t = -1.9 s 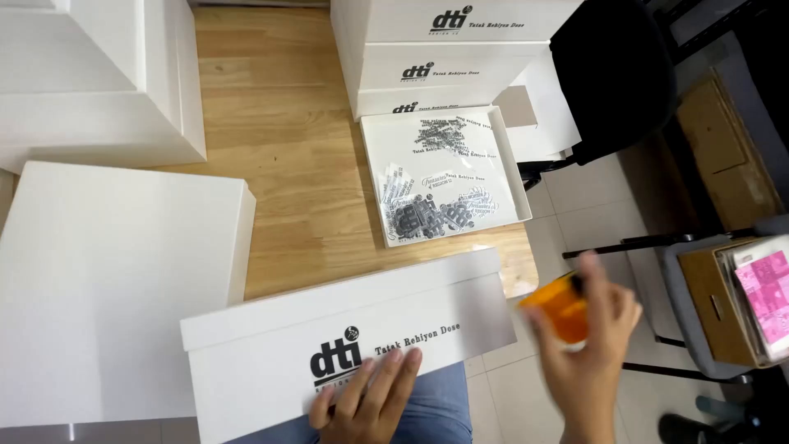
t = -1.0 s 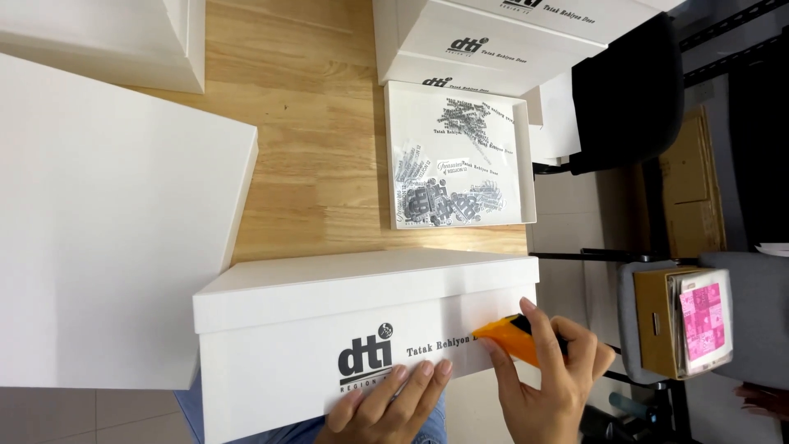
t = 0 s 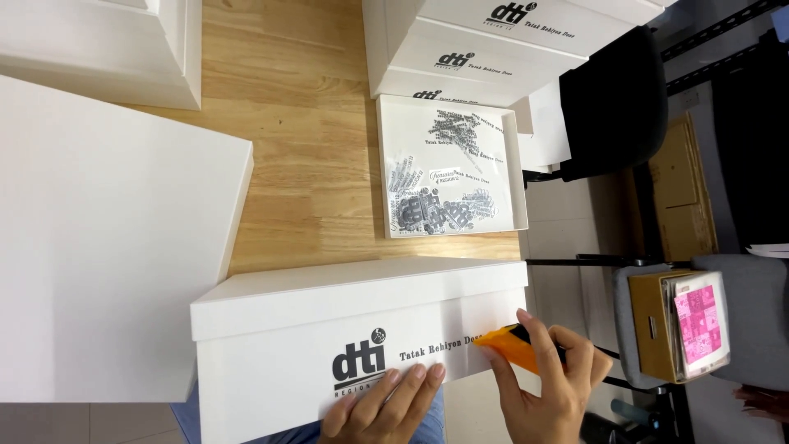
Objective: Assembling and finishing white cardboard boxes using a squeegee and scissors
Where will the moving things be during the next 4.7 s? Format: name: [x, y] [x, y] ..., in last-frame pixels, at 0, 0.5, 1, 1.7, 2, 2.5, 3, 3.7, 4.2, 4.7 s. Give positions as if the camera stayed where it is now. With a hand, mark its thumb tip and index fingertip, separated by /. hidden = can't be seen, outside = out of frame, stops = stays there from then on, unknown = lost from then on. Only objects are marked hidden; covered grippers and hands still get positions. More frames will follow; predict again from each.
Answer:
orange squeegee with black edge: [517, 348] [521, 350] [522, 349] [504, 350] [501, 355] [491, 352] [490, 349] [480, 350] [476, 354] [473, 354]
right hand: [490, 344]/[521, 315] [491, 343]/[531, 314] [492, 344]/[531, 315] [477, 346]/[511, 318] [471, 350]/[508, 324] [462, 349]/[496, 320] [462, 344]/[495, 318] [454, 347]/[485, 320] [450, 347]/[477, 325] [450, 348]/[472, 327]

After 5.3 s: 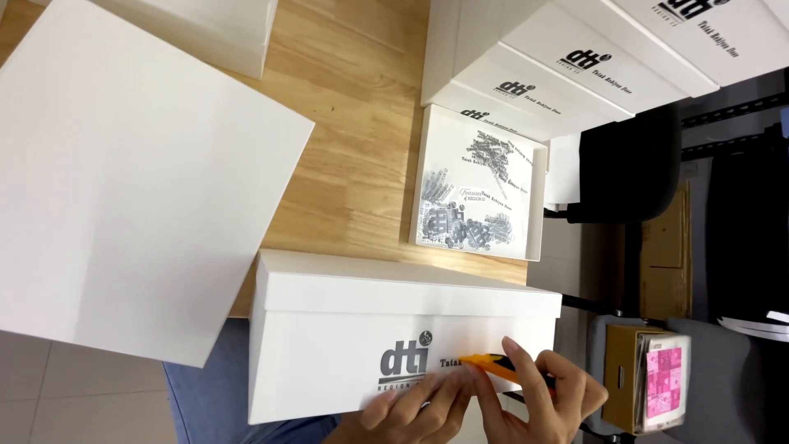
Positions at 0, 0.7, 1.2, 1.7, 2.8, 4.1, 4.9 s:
orange squeegee with black edge: [501, 368] [499, 367] [498, 369] [494, 370] [492, 372] [484, 371] [485, 370]
right hand: [474, 360]/[507, 340] [469, 359]/[506, 343] [469, 364]/[505, 344] [467, 363]/[498, 346] [467, 364]/[494, 347] stops

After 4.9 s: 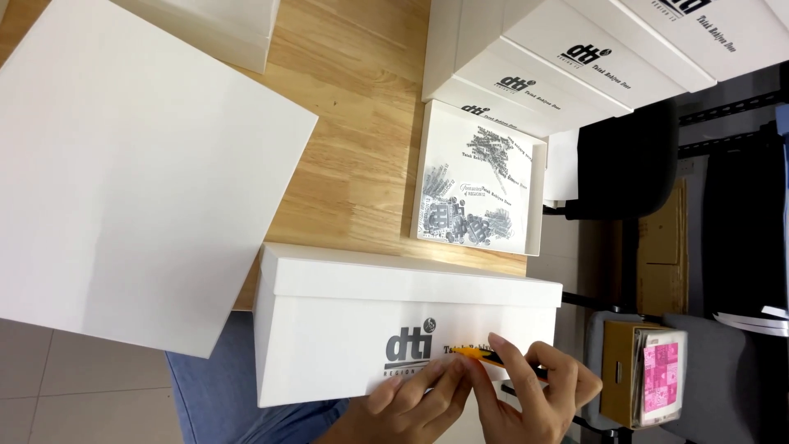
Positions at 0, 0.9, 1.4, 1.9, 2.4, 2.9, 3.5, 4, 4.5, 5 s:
orange squeegee with black edge: [492, 359] [488, 355] [519, 354] [467, 362] [470, 358] [466, 347] [463, 347] [457, 360] [457, 364] [440, 354]
left hand: [455, 380]/[470, 368] [455, 376]/[468, 368] [456, 418]/[485, 398] [410, 392]/[408, 380] [403, 388]/[411, 377] [405, 385]/[412, 378] [402, 387]/[411, 377] [400, 386]/[413, 377] stops
right hand: [473, 349]/[495, 334] [467, 342]/[489, 331] [488, 345]/[534, 324] [437, 358]/[468, 334] [447, 351]/[474, 335] [440, 339]/[467, 325] [437, 339]/[463, 325] [430, 357]/[457, 339] [433, 352]/[455, 343] [409, 350]/[438, 329]

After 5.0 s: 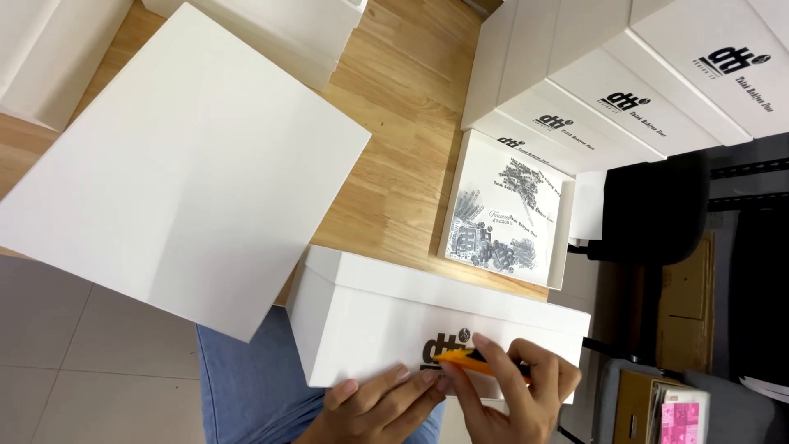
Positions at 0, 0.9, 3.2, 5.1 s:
orange squeegee with black edge: [477, 361] [466, 353] [632, 391] [610, 387]
left hand: [430, 392]/[446, 384] [443, 390]/[439, 382] [495, 376]/[519, 354] unknown
right hand: [446, 355]/[478, 337] [440, 343]/[464, 329] [609, 370]/[659, 366] [592, 371]/[637, 367]

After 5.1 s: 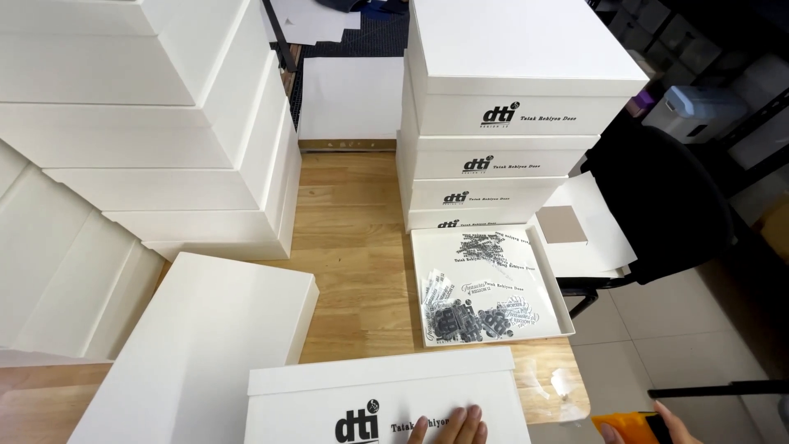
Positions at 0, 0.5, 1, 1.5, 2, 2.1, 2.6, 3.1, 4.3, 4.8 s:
orange squeegee with black edge: [631, 429] [617, 423] [608, 424] outside [625, 425] [586, 403] [522, 389] [522, 379] stops
right hand: [600, 416]/[651, 393] [593, 409]/[638, 388] [575, 415]/[626, 386] [613, 431]/[662, 411] [605, 416]/[643, 393] [574, 404]/[601, 378] [510, 399]/[520, 367] [506, 395]/[519, 366] [533, 396]/[545, 374] [571, 401]/[585, 379]

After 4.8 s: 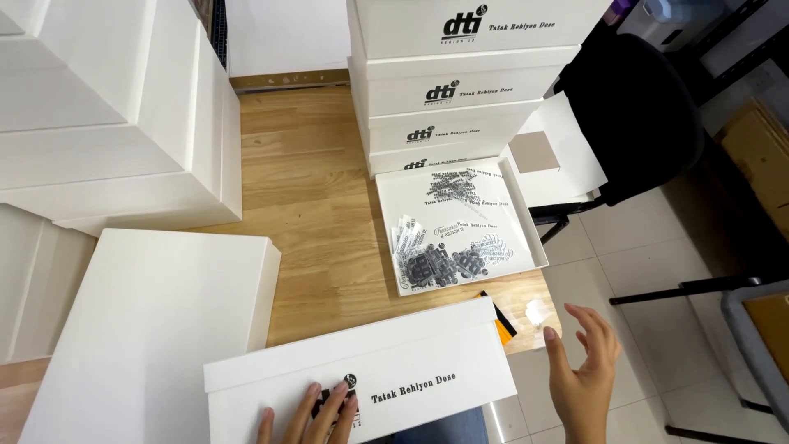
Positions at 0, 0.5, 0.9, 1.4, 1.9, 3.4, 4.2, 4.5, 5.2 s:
white lidded box with dti logo: [359, 381] [359, 379] [360, 383] [343, 385] [340, 388] [348, 385] stops
left hand: [343, 412]/[353, 398] [340, 425]/[326, 431] outside/[343, 324] [395, 421]/[333, 330] [387, 415]/[331, 331] [397, 426]/[339, 333] [375, 407]/[334, 332] [393, 423]/[333, 330] [396, 427]/[340, 331]
right hand: [548, 332]/[562, 309] [547, 354]/[557, 373] [449, 398]/[454, 402] [370, 400]/[375, 408] [368, 400]/[371, 411] [382, 402]/[381, 401] [388, 398]/[387, 402] [390, 394]/[389, 399] [384, 399]/[382, 401]

